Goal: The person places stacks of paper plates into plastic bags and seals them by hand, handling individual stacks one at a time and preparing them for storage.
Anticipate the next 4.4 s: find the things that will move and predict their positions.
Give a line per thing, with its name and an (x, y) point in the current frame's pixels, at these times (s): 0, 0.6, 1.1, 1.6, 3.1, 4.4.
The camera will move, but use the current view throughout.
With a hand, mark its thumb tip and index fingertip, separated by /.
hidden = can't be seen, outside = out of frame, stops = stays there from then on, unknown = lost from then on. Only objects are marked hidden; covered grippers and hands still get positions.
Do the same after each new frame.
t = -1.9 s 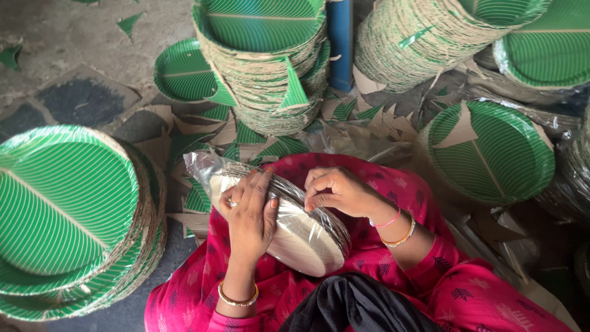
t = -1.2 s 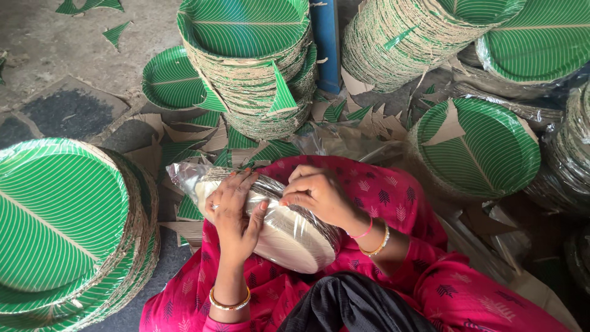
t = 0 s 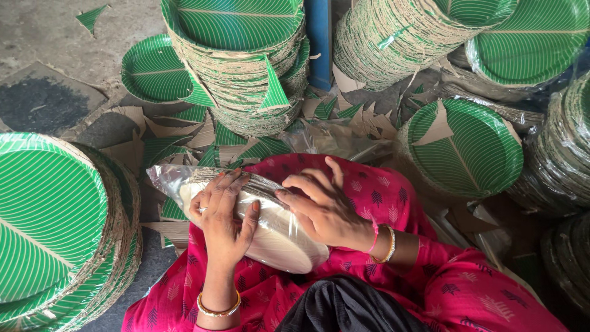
stack of paper plates in a clear plastic bag: (258, 219) (264, 223) (273, 226) (271, 223) (258, 245) (265, 247)
left hand: (258, 204)/(246, 178) (250, 198)/(244, 178) (248, 199)/(244, 180) (227, 191)/(227, 173) (244, 209)/(241, 207) (249, 209)/(248, 205)
right hand: (296, 207)/(280, 192) (291, 228)/(278, 206) (282, 209)/(268, 211) (275, 215)/(270, 211) (297, 258)/(289, 251) (292, 263)/(301, 241)

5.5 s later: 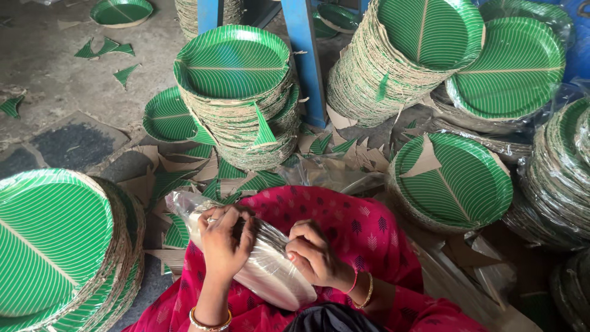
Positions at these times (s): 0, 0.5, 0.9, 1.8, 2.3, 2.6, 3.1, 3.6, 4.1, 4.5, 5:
stack of paper plates in a clear plastic bag: (258, 256) (254, 251) (259, 255) (248, 252) (243, 251) (239, 254) (242, 259) (244, 258) (241, 259) (240, 257) (234, 256)
left hand: (250, 222)/(246, 218) (256, 219)/(247, 206) (275, 235)/(266, 228) (289, 251)/(277, 237) (283, 239)/(281, 231) (286, 245)/(277, 234) (282, 239)/(282, 236) (283, 231)/(275, 214) (277, 229)/(271, 221) (287, 222)/(272, 225) (288, 229)/(276, 222)
right hand: (290, 255)/(292, 253) (296, 241)/(298, 236) (299, 265)/(309, 250) (288, 251)/(285, 246) (286, 233)/(289, 231) (284, 237)/(289, 234) (293, 238)/(288, 231) (289, 239)/(287, 226) (290, 247)/(286, 235) (287, 251)/(285, 238) (283, 249)/(288, 229)

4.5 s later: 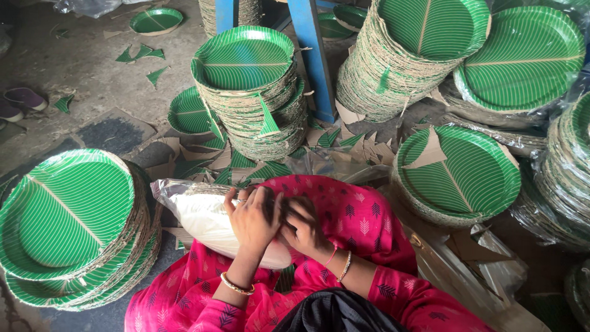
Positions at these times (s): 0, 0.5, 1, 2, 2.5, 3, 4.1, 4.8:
stack of paper plates in a clear plastic bag: (237, 225) (232, 224) (230, 223) (230, 206) (204, 243) (219, 207) (230, 187) (352, 157)
left hand: (279, 195)/(267, 197) (281, 201)/(271, 195) (281, 212)/(271, 203) (220, 213)/(205, 199) (145, 223)/(158, 208) (151, 225)/(166, 211) (156, 221)/(175, 213) (239, 227)/(232, 214)
right hand: (281, 224)/(280, 211) (277, 222)/(283, 204) (282, 222)/(284, 211) (258, 233)/(271, 183) (276, 251)/(280, 214) (264, 228)/(280, 167) (299, 212)/(311, 183) (385, 197)/(408, 185)

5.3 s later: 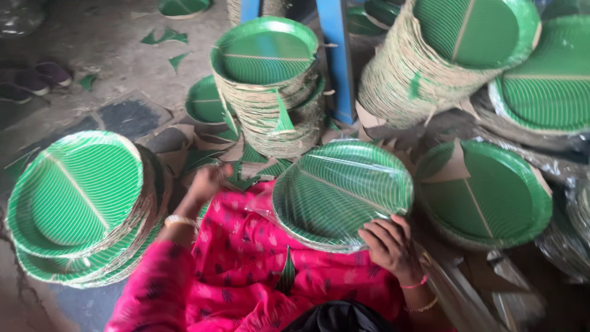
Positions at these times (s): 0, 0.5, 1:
stack of paper plates in a clear plastic bag: (343, 196) (335, 205) (324, 195)
left hand: (229, 170)/(228, 167) (129, 17)/(112, 12) (231, 192)/(232, 189)

